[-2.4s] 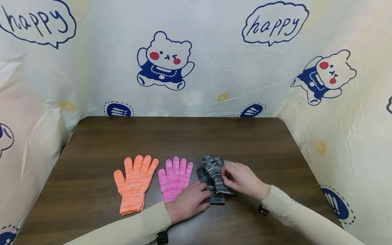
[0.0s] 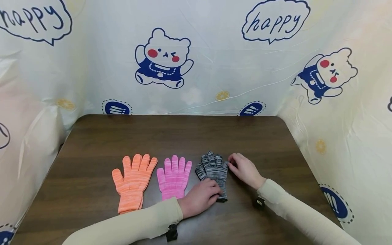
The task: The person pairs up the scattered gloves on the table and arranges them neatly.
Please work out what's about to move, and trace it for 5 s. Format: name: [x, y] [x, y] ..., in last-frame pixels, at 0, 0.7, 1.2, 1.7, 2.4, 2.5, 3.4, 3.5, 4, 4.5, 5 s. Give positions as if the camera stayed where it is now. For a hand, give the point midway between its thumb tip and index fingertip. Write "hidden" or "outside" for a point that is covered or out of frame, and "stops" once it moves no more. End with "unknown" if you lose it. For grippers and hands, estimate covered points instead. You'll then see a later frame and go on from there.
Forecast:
right hand: [223, 163] [224, 162] [223, 161] [222, 156] [218, 154] stops

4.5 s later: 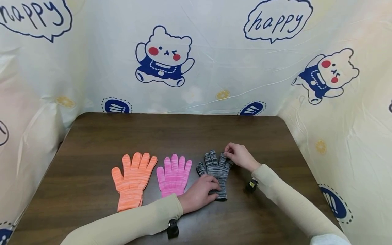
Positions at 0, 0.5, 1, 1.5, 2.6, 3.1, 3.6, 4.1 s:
left hand: [214, 194] [214, 194] [214, 194] [214, 194] [214, 193] [210, 182] [196, 166] [198, 163]
right hand: [219, 153] [218, 155] [206, 152] [210, 150] [217, 178] [216, 181] stops

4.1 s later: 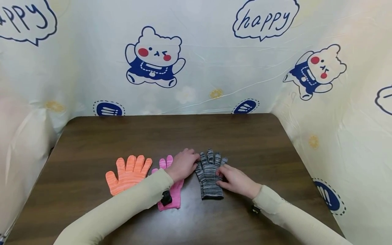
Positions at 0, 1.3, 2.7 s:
left hand: [193, 163] [189, 163] [204, 168]

